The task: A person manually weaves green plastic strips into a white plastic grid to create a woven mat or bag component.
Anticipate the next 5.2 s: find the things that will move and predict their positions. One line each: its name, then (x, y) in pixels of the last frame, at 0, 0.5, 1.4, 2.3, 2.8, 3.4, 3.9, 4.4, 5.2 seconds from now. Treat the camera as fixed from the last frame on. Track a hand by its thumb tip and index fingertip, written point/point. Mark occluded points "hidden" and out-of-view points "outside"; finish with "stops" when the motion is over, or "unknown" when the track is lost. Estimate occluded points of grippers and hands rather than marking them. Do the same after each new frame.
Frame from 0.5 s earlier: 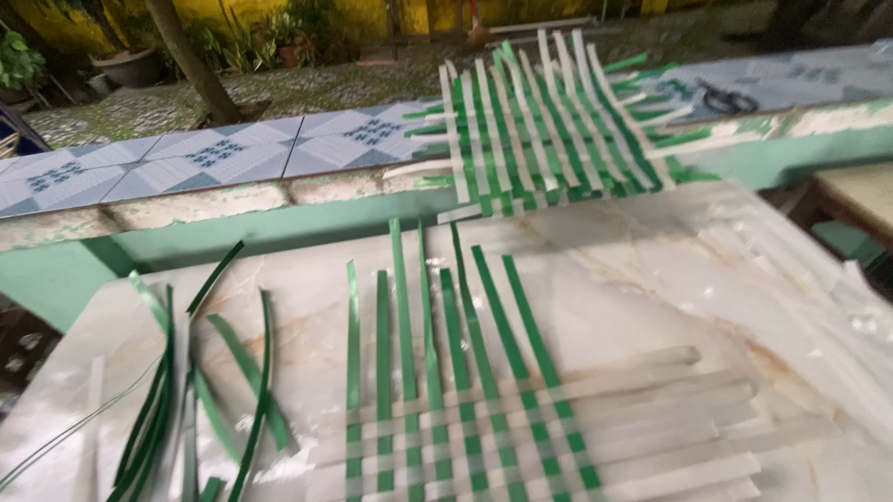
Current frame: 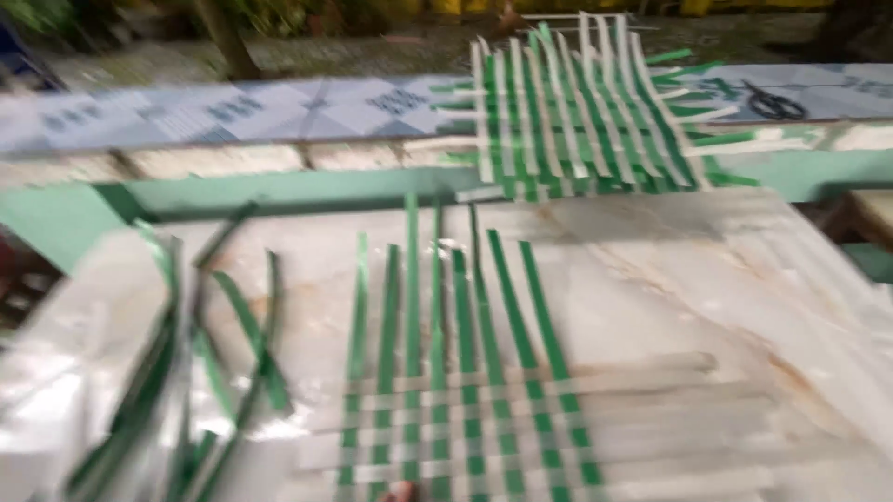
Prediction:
long green plastic strip: (262, 365) (262, 365) (262, 365) (265, 386) (255, 383) stops
dark green plastic strip: hidden (100, 462) (100, 462) (100, 462) (109, 460) (60, 415) (384, 388) (516, 355) (717, 305)

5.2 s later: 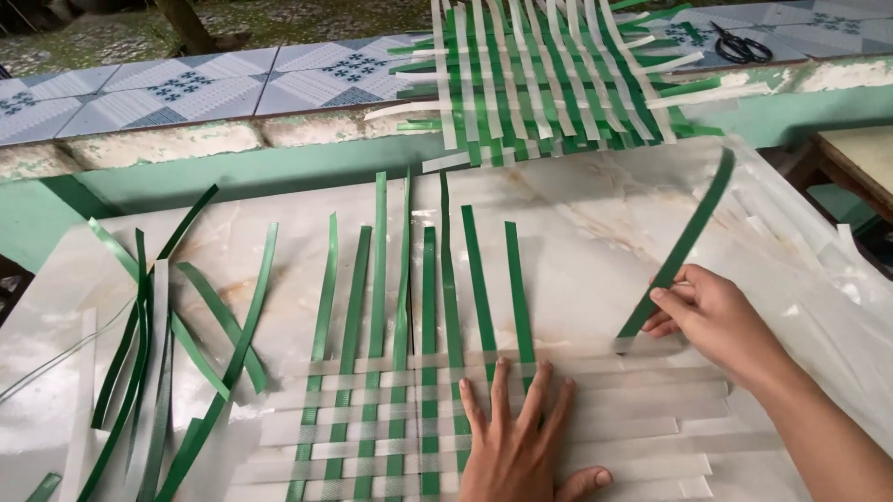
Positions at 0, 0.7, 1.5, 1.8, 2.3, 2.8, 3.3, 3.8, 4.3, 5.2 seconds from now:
dark green plastic strip: (681, 251) (664, 260) (658, 273) (658, 280) (654, 289) (651, 292) (649, 306) (651, 301) (649, 310) (649, 311)
left hand: (615, 479)/(570, 383) (613, 479)/(580, 392) (612, 482)/(584, 398) (612, 480)/(575, 417) (570, 427)/(559, 432) (565, 433)/(563, 425) (568, 435)/(558, 416) (603, 449)/(565, 421) (611, 467)/(566, 415) (614, 474)/(566, 414)
right hand: (655, 289)/(658, 301) (656, 298)/(663, 287) (651, 324)/(659, 300) (649, 322)/(645, 322) (655, 317)/(642, 329) (648, 313)/(648, 313) (652, 320)/(658, 297) (654, 322)/(657, 326) (659, 326)/(663, 326) (662, 324)/(653, 324)

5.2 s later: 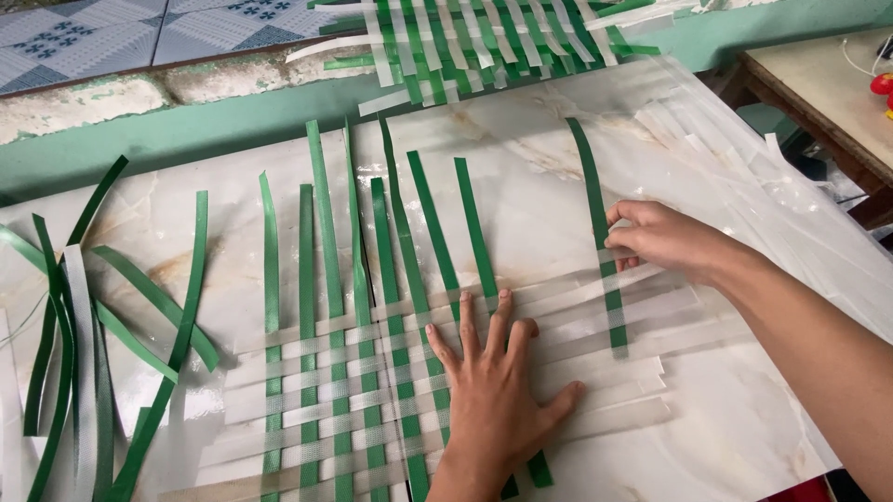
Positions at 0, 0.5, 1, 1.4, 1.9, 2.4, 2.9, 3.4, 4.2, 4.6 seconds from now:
dark green plastic strip: (601, 234) (604, 244) (604, 248) (601, 248) (602, 256) (591, 262) (586, 272) (586, 273) (589, 295) (567, 308)
left hand: (580, 386)/(531, 340) (582, 381)/(530, 342) (578, 379)/(531, 340) (580, 380)/(531, 339) (581, 381)/(530, 338) (579, 380)/(530, 337) (608, 426)/(529, 335) stops
right hand: (615, 242)/(606, 244) (616, 246)/(622, 250) (612, 244)/(633, 246) (609, 238)/(627, 245) (591, 242)/(617, 244) (583, 240)/(597, 234) (597, 242)/(604, 244) (597, 248)/(608, 244) (566, 243)/(574, 239) (546, 255)/(559, 252)

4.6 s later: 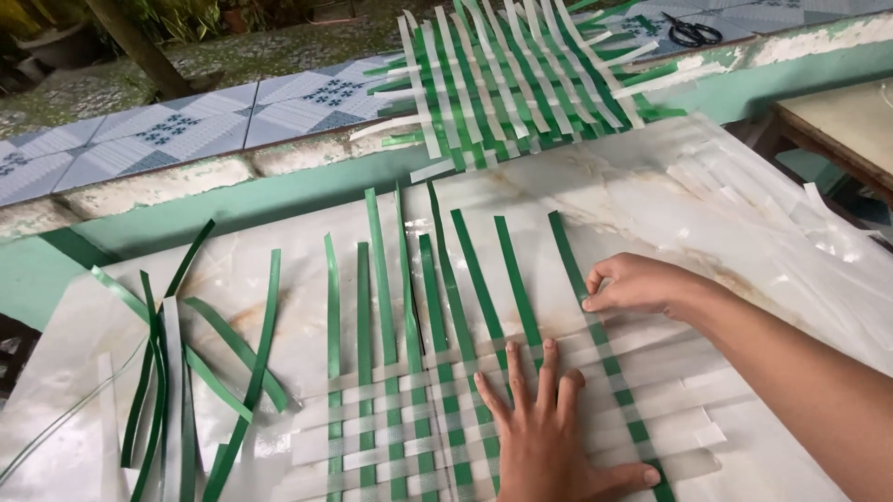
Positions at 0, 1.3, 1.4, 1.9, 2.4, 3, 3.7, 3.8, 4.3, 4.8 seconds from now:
dark green plastic strip: (608, 357) (582, 368) (586, 370) (592, 370) (575, 374) (572, 376) (568, 371) (568, 368) (569, 370) (572, 377)
left hand: (659, 478)/(577, 377) (636, 491)/(572, 376) (634, 487)/(567, 358) (611, 482)/(557, 337) outside/(547, 349) (611, 500)/(557, 350) outside/(556, 344) outside/(553, 343) outside/(560, 342) outside/(549, 346)
right hand: (585, 305)/(597, 302) (585, 393)/(547, 278) (591, 409)/(548, 272) (630, 495)/(576, 324) outside/(557, 336) (604, 491)/(555, 336) stops

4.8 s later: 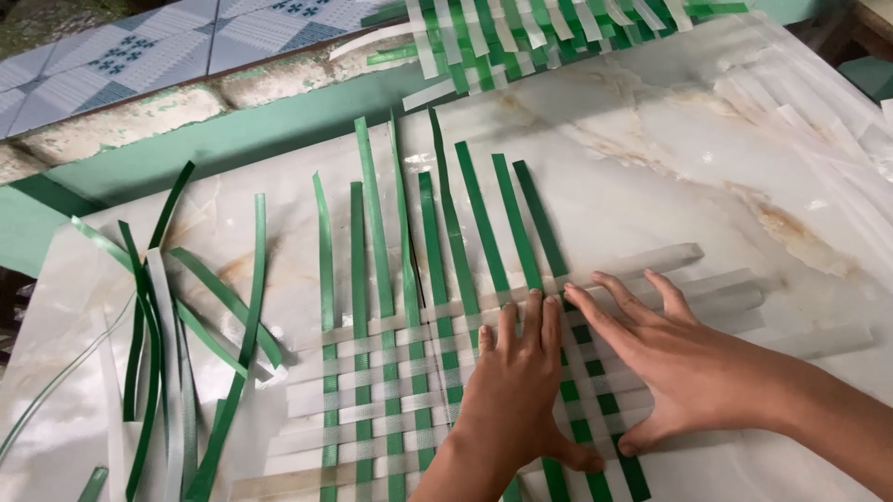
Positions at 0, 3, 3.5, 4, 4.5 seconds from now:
dark green plastic strip: (580, 332) (579, 289) stops
translucent white plastic strip: hidden hidden outside (673, 263) (529, 277)
right hand: (609, 457)/(564, 290) outside outside (737, 263)/(722, 262) (479, 277)/(482, 284)

